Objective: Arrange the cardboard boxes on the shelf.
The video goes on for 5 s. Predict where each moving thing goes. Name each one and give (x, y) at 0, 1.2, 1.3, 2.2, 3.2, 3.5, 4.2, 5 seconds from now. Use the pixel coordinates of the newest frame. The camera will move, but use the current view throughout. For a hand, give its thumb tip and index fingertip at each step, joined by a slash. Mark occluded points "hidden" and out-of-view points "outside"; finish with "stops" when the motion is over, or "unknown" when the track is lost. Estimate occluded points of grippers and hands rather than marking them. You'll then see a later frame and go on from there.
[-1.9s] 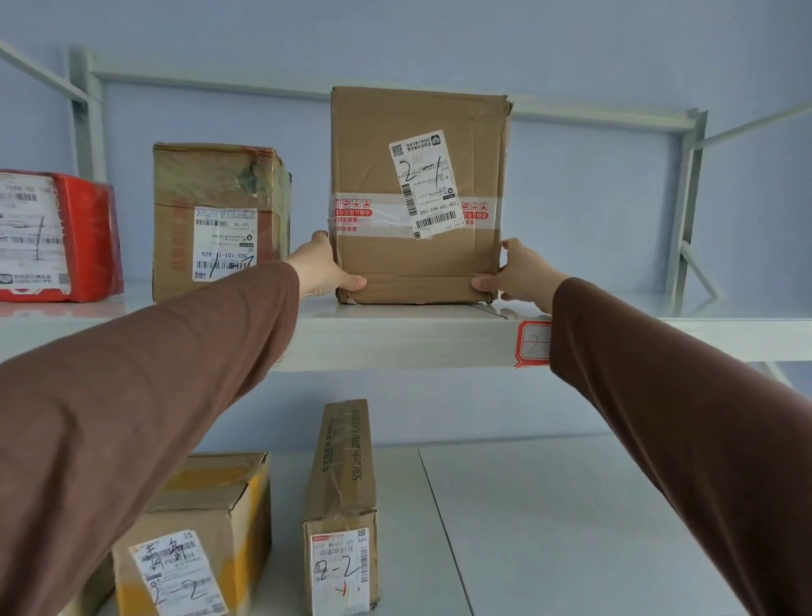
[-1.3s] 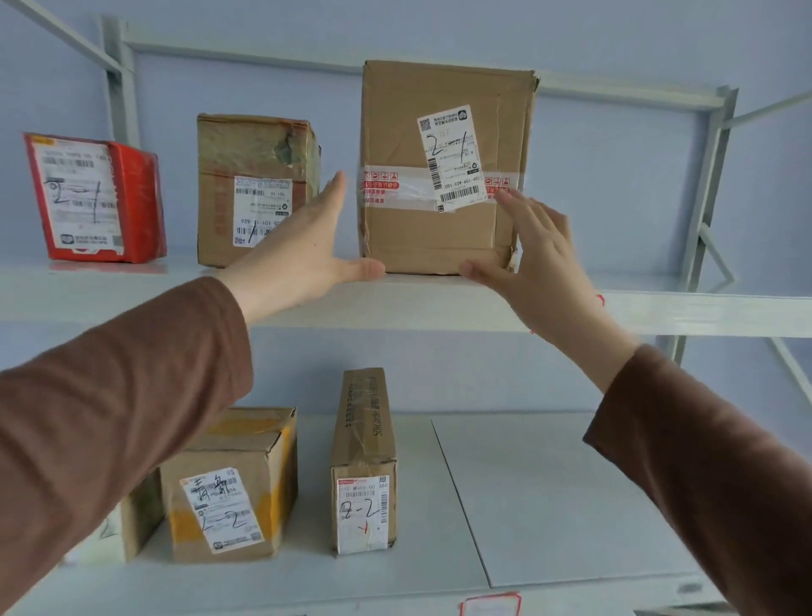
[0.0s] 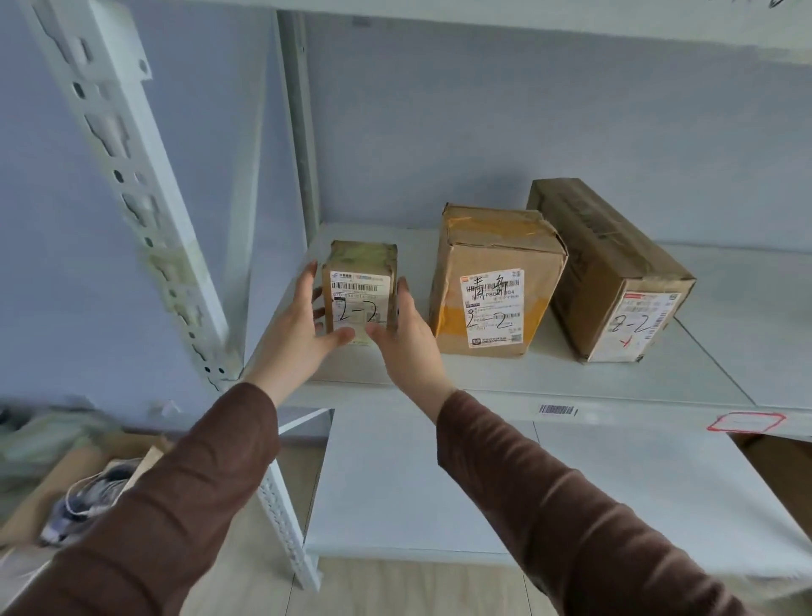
cardboard box with yellow tape: (495, 281) (495, 281) (495, 281) (486, 268) (476, 266) (476, 266) (476, 266) hidden
long narrow cardboard box: (609, 271) (609, 271) (609, 271) (609, 271) (631, 268) (632, 262) (641, 274) hidden
left hand: (354, 333)/(314, 260) (444, 347)/(421, 280) (453, 344)/(422, 276) (464, 334)/(423, 272) (617, 347)/(589, 271) (613, 341)/(586, 268) (661, 401)/(636, 332) unknown
right hand: (372, 327)/(399, 279) (492, 348)/(510, 320) (513, 342)/(548, 309) (507, 328)/(533, 291) (632, 337)/(641, 312) (631, 331)/(641, 306) (733, 413)/(771, 377) unknown

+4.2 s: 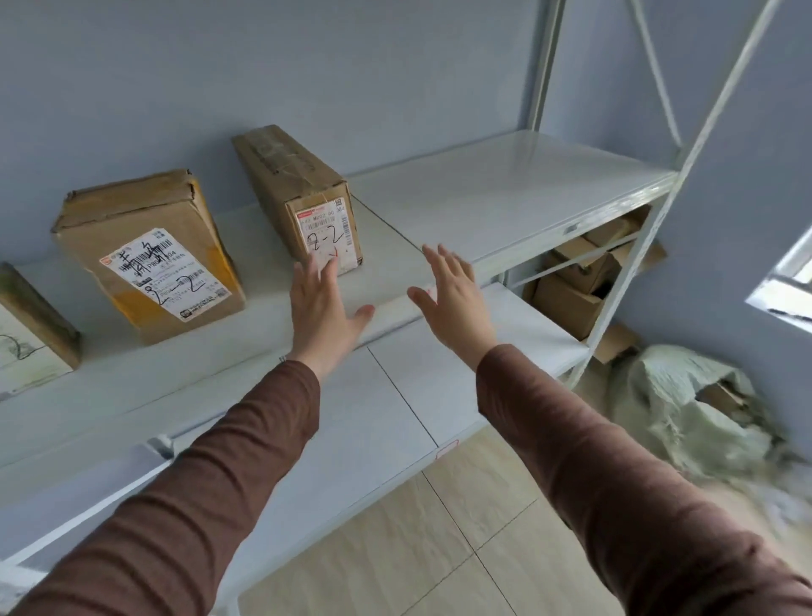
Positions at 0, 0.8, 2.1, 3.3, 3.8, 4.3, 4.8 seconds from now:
left hand: (369, 303)/(329, 255) outside unknown
right hand: (412, 288)/(429, 247) outside unknown

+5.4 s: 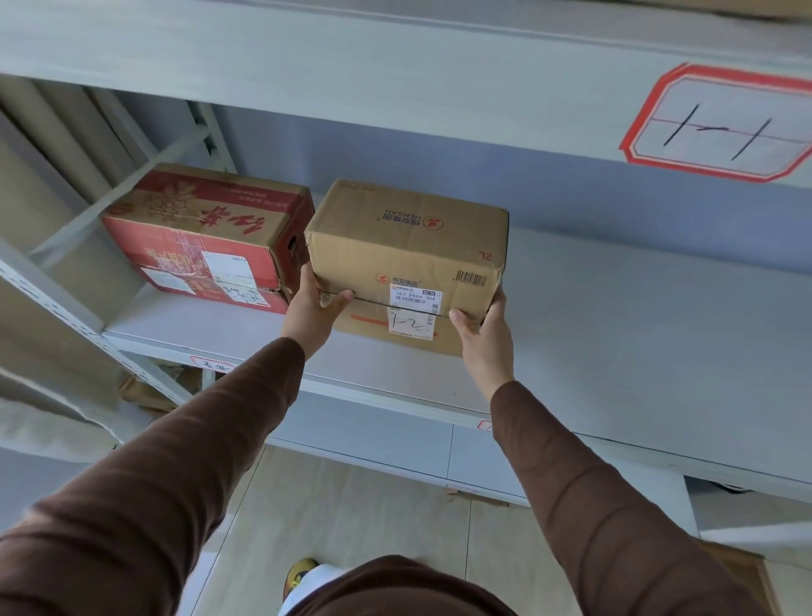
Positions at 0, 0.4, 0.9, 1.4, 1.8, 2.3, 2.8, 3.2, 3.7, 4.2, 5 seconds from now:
left hand: (350, 294)/(329, 272) (352, 298)/(320, 267) (378, 312)/(341, 234) unknown
right hand: (454, 311)/(486, 277) (449, 306)/(494, 276) (484, 318)/(526, 257) unknown

